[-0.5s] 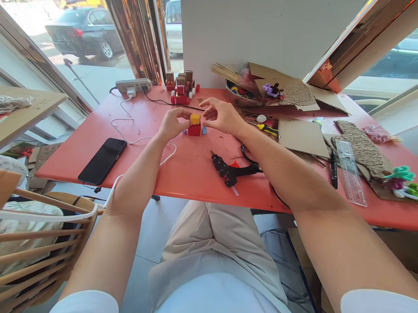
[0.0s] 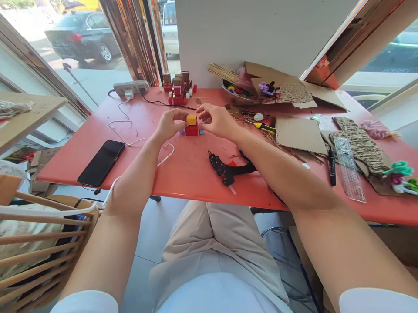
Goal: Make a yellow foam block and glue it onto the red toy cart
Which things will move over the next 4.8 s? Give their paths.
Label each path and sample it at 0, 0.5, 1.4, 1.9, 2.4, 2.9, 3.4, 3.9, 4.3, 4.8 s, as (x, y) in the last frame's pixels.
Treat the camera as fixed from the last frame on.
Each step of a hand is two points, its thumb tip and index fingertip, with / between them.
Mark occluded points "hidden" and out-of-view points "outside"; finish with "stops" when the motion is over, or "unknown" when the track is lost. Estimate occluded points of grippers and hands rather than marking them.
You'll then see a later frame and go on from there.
yellow foam block: (191, 119) (192, 118) (194, 112) (191, 120) (192, 120) (192, 119) (191, 118) (188, 114) stops
black hot glue gun: (227, 170) (227, 170) (227, 170) (227, 170) (227, 170) (227, 170) (226, 170) (222, 111) (212, 111) (211, 112)
left hand: (186, 125)/(185, 118) (187, 125)/(185, 118) (186, 113)/(185, 109) (187, 122)/(186, 110) (189, 122)/(187, 112) (188, 122)/(185, 114) (186, 121)/(183, 110) (183, 118)/(180, 107) stops
right hand: (195, 127)/(192, 117) (195, 130)/(190, 117) (194, 116)/(197, 108) (193, 119)/(186, 115) (193, 117)/(186, 111) (238, 154)/(224, 151) (240, 170)/(229, 166) (212, 117)/(218, 130) (199, 115)/(208, 126) (194, 118)/(210, 127)

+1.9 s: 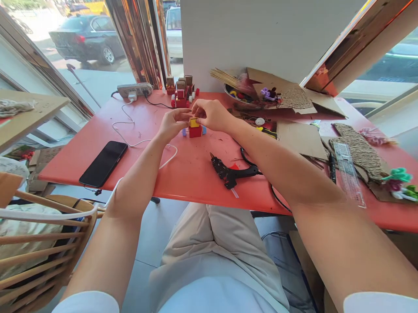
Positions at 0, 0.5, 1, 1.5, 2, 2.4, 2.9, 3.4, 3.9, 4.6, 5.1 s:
yellow foam block: (194, 123) (194, 123) (195, 121) (193, 121) (190, 117) (188, 116) (189, 118) (190, 119) (189, 119) (192, 120) (194, 121)
black hot glue gun: (229, 173) (229, 173) (229, 173) (227, 173) (226, 115) (216, 114) (215, 115) (215, 116) (212, 115) (214, 119) (223, 130)
left hand: (189, 125)/(189, 113) (191, 125)/(190, 115) (190, 125)/(188, 116) (188, 123)/(185, 113) (185, 121)/(183, 110) (184, 119)/(180, 109) (184, 121)/(182, 110) (186, 121)/(182, 112) (185, 121)/(181, 112) (188, 121)/(184, 112) (190, 123)/(190, 117)
right hand: (196, 122)/(189, 117) (195, 120)/(189, 114) (240, 157)/(226, 154) (242, 173)/(230, 169) (215, 121)/(221, 133) (202, 118)/(211, 129) (198, 120)/(213, 130) (196, 124)/(216, 135) (196, 123)/(212, 133) (202, 128)/(212, 135) (211, 139)/(214, 142)

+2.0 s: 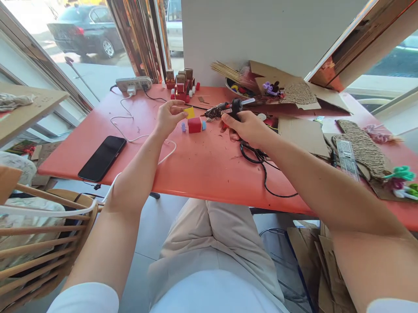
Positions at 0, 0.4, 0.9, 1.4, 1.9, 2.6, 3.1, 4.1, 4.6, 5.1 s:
black hot glue gun: (225, 110) (216, 109) (215, 110) (214, 110) (212, 110) (214, 114) (222, 125) (222, 132) (213, 141) hidden
left hand: (185, 116)/(182, 104) (184, 115)/(180, 104) (184, 116)/(181, 105) (186, 117)/(181, 107) (185, 116)/(180, 107) (187, 117)/(184, 107) (190, 118)/(190, 112) (189, 119)/(190, 115) (189, 119)/(188, 115) (190, 123)/(191, 109)
right hand: (214, 116)/(220, 129) (201, 113)/(210, 125) (197, 116)/(212, 126) (195, 119)/(216, 130) (195, 118)/(212, 128) (201, 123)/(211, 131) (210, 135)/(213, 138) (207, 140)/(211, 141) (214, 142)/(212, 138) unknown

